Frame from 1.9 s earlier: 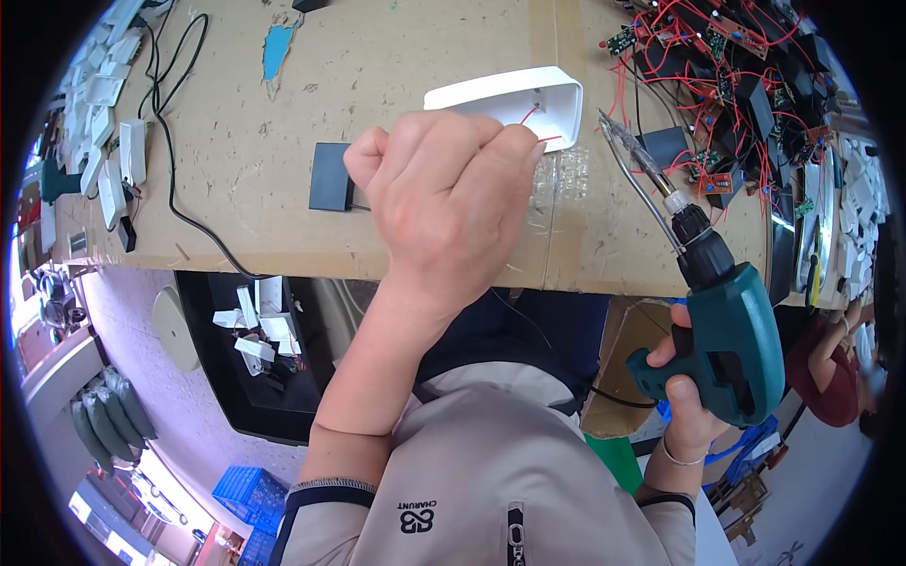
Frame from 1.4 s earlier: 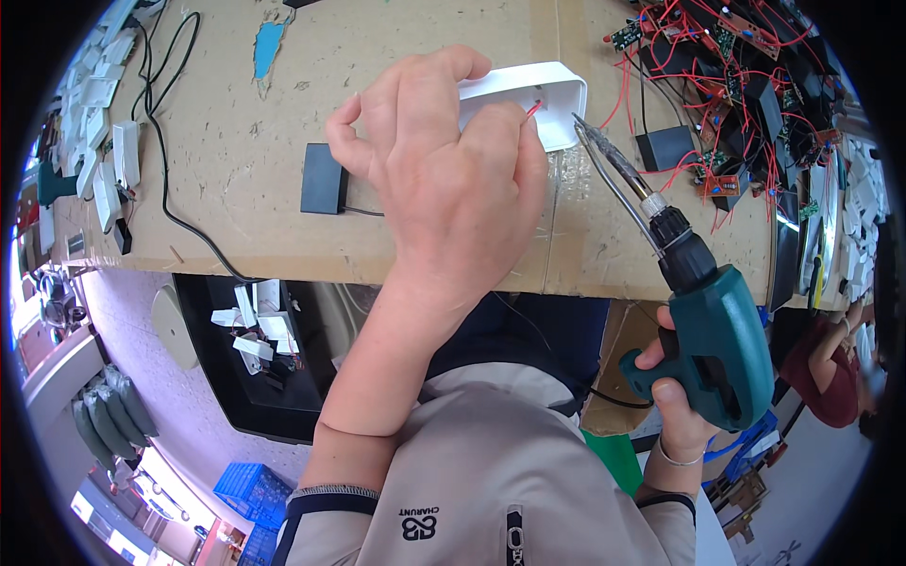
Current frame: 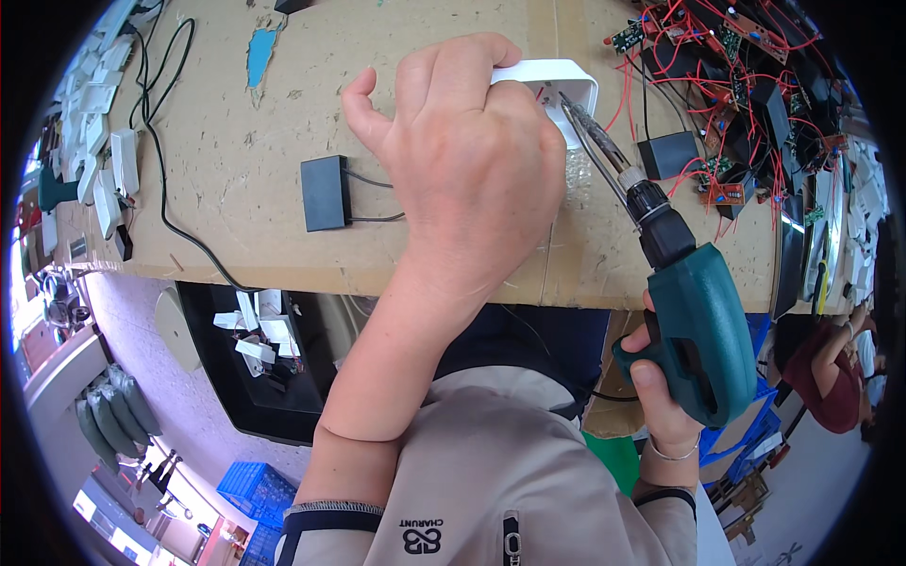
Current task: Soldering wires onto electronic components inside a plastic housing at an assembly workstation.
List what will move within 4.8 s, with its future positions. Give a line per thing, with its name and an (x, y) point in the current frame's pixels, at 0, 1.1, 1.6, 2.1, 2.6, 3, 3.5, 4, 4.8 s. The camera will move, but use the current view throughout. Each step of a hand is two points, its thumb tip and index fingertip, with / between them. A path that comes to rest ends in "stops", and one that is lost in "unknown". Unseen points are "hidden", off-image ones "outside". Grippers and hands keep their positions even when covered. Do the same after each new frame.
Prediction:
teal soldering gun: hidden (679, 265) (672, 267) (670, 267) (674, 269) (680, 274) (674, 271) (676, 279) (748, 308)
white plastic housing: (529, 91) (529, 84) (530, 85) (530, 84) (531, 82) (532, 82) (531, 83) (532, 82) (595, 77)
black box with wired circuit board: (326, 194) (330, 195) (331, 194) (331, 196) (332, 195) (332, 195) (331, 197) (331, 197) (378, 171)
left hand: (519, 110)/(518, 118) (522, 103)/(516, 112) (524, 104)/(518, 108) (522, 103)/(516, 110) (525, 105)/(519, 112) (526, 102)/(520, 109) (525, 103)/(520, 109) (525, 104)/(520, 110) (557, 110)/(550, 102)

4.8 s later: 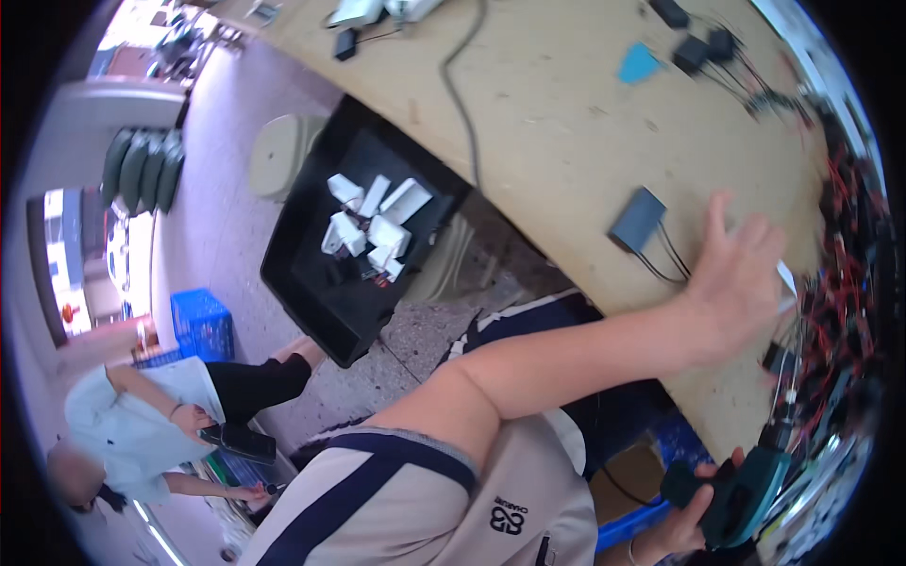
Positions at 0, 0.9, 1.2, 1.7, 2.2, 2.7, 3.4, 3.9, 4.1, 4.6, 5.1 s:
teal soldering gun: (760, 474) (754, 481) (754, 488) (748, 508) (749, 490) (769, 485) (777, 471) (756, 505) (754, 506) (759, 504) (792, 442)
white plastic housing: (784, 283) (761, 270) (752, 254) (392, 76) (358, 265) hidden hidden hidden hidden hidden hidden
black box with wired circuit board: (637, 219) (626, 214) (622, 208) (537, 223) hidden hidden hidden hidden hidden hidden hidden
white plastic housing: hidden hidden hidden outside outside outside (726, 16) (757, 257) stops
black box with wired circuit board: (722, 45) (722, 45) (722, 45) (722, 45) (722, 45) (722, 45) (722, 45) (722, 45) (707, 34) (670, 9) (678, 59)
left hand: (763, 288)/(763, 280) (752, 277)/(754, 269) (741, 262)/(742, 247) (369, 89)/(459, 45) (332, 238)/(330, 235) outside (711, 5)/(715, 2) (743, 245)/(761, 212) (758, 87)/(735, 76) unknown
right hand: (710, 485)/(754, 464) (701, 495)/(750, 468) (700, 503)/(750, 476) (690, 520)/(745, 500) (687, 507)/(746, 481) (718, 512)/(754, 466) (734, 498)/(760, 449) (709, 527)/(749, 478) (708, 529)/(743, 480) (716, 528)/(747, 478) (750, 485)/(779, 412)

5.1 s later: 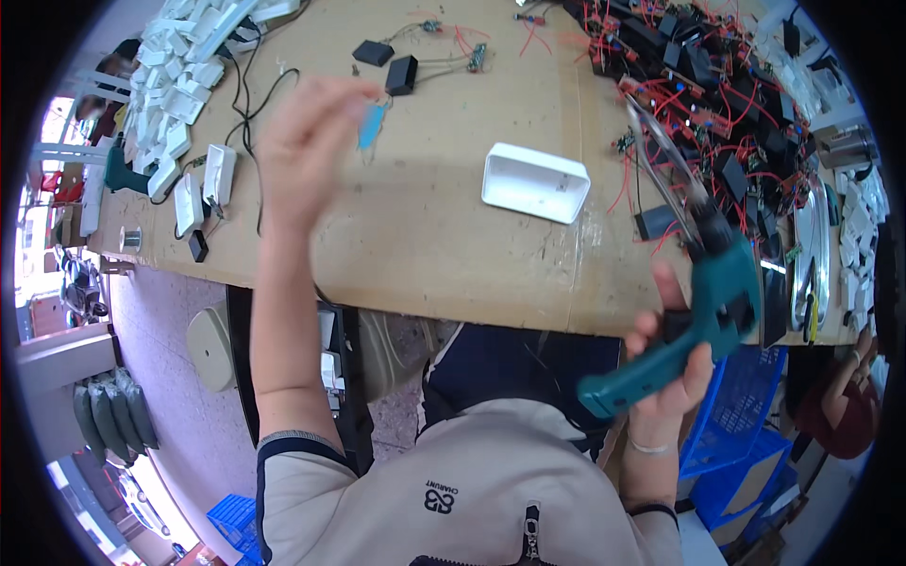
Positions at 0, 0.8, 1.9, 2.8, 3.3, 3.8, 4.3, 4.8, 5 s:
teal soldering gun: (722, 276) (666, 234) (678, 366) (672, 339) (672, 331) stops
white plastic housing: (535, 184) (535, 184) (581, 209) stops
black box with wired circuit board: (381, 99) (418, 241) (428, 241) stops
left hand: (357, 105)/(369, 88) (564, 291)/(572, 277) (573, 229)/(568, 224) (568, 214)/(569, 212) stops
right hand: (707, 344)/(690, 264) (672, 284)/(642, 229) (633, 421)/(650, 381) (630, 397)/(643, 372) (626, 394)/(666, 348) (627, 393)/(654, 353) (623, 397)/(665, 347) stops

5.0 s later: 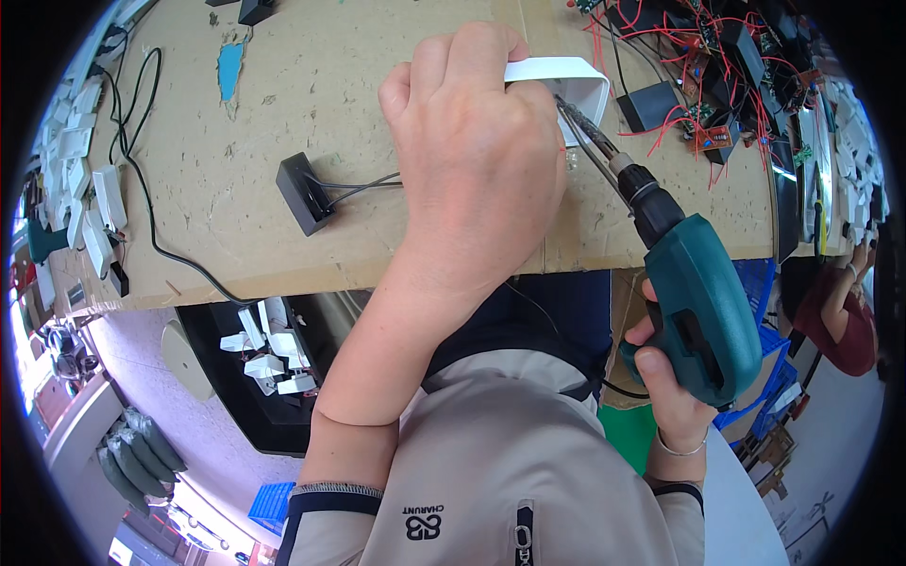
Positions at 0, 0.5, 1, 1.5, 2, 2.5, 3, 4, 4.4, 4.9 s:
teal soldering gun: (688, 259) (691, 263) (688, 266) (709, 306) (719, 319) (731, 317) (745, 315) (709, 266) (711, 250) (711, 237)
white plastic housing: (545, 89) (546, 89) (547, 89) (548, 90) (535, 87) (531, 92) (521, 93) (540, 82) stops
black box with wired circuit board: (304, 194) (305, 193) (305, 193) (306, 193) (305, 193) (305, 196) (332, 194) (336, 189) stops
left hand: (526, 108)/(525, 106) (526, 109)/(526, 107) (526, 108)/(526, 104) (529, 108)/(529, 105) (527, 112)/(521, 97) (537, 130)/(540, 104) (557, 178)/(575, 161) (524, 98)/(530, 89) stops
right hand: (632, 351)/(678, 284) (633, 358)/(677, 291) (629, 359)/(676, 292) (647, 390)/(684, 307) (656, 400)/(692, 316) (667, 391)/(702, 307) (686, 386)/(721, 301) (660, 345)/(676, 299) (664, 335)/(682, 281) (669, 324)/(680, 284)

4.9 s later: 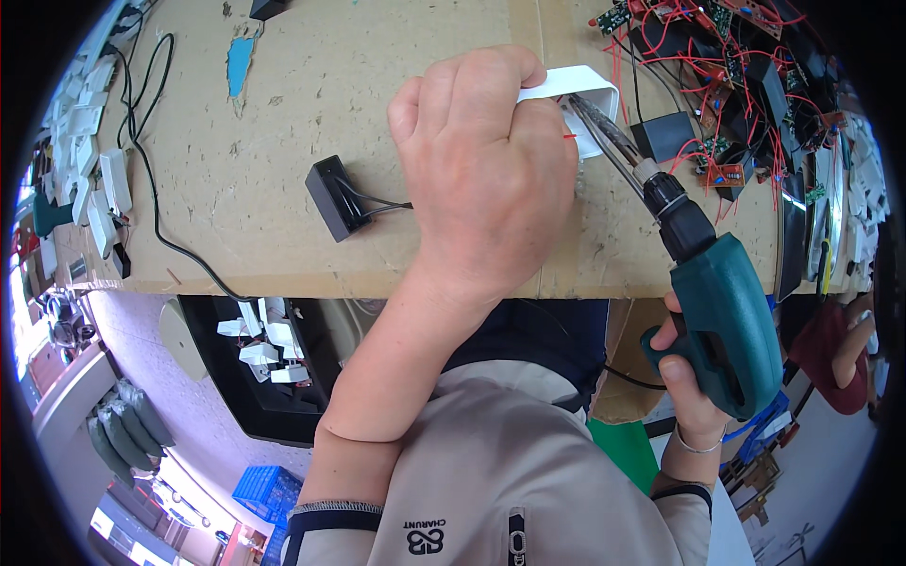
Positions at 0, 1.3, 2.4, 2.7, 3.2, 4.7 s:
teal soldering gun: (711, 277) (706, 272) (702, 273) (705, 277) (711, 285) (744, 348)
white plastic housing: (553, 98) (554, 95) (550, 94) (551, 94) (546, 92) outside
black box with wired circuit board: (338, 198) (339, 197) (336, 199) (337, 199) (337, 199) (302, 180)
left hand: (536, 118)/(539, 115) (534, 119)/(538, 116) (532, 116)/(535, 114) (532, 117)/(535, 113) (535, 118)/(533, 116) (522, 99)/(517, 83)
right hand: (657, 360)/(674, 320) (657, 350)/(678, 306) (654, 353)/(672, 312) (656, 356)/(677, 317) (658, 359)/(675, 332) (689, 402)/(729, 333)

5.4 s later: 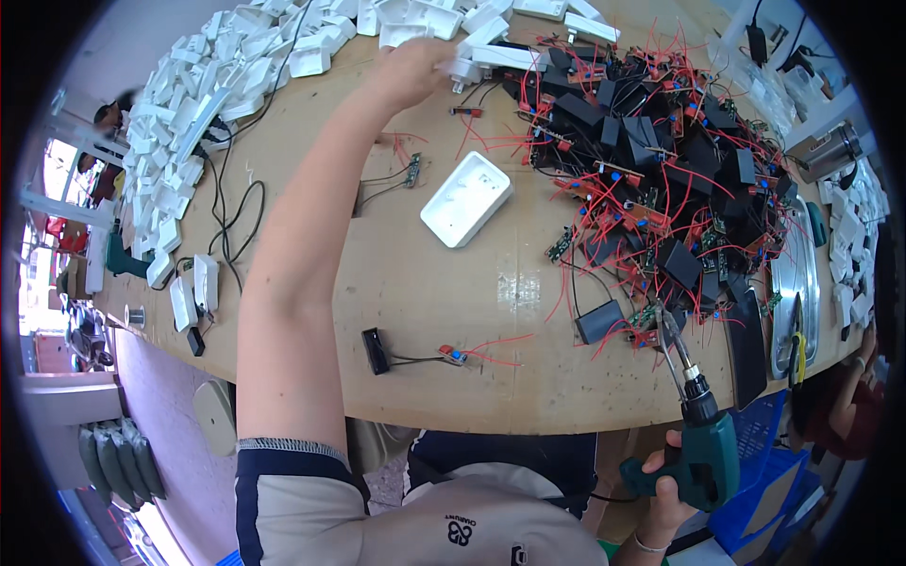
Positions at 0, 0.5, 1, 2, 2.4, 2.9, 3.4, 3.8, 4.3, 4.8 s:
teal soldering gun: (708, 436) (703, 451) (699, 477) (647, 466) (640, 461) (645, 464) (743, 464) (778, 427) (786, 432) (632, 316)
black box with wired circuit board: (375, 351) (375, 351) (390, 351) (418, 351) (419, 353) (418, 355) (414, 357) (405, 355) (392, 351) (380, 347)
white plastic housing: (456, 65) (405, 151) (516, 279) (510, 282) stops
left hand: (440, 66)/(447, 46) (424, 195)/(418, 191) (506, 306)/(509, 295) (545, 391)/(546, 381) (548, 387)/(548, 379) (543, 385)/(547, 377) (532, 390)/(540, 380) (496, 343)/(496, 337) (456, 316)/(458, 312) (479, 337)/(480, 331)
right hand: (661, 478)/(692, 430) (653, 493)/(687, 439) (646, 515)/(690, 462) (620, 509)/(633, 464) (615, 501)/(627, 460) (618, 506)/(633, 463) (713, 494)/(725, 458) (768, 441)/(766, 418) (771, 453)/(775, 426) (631, 376)/(608, 305)

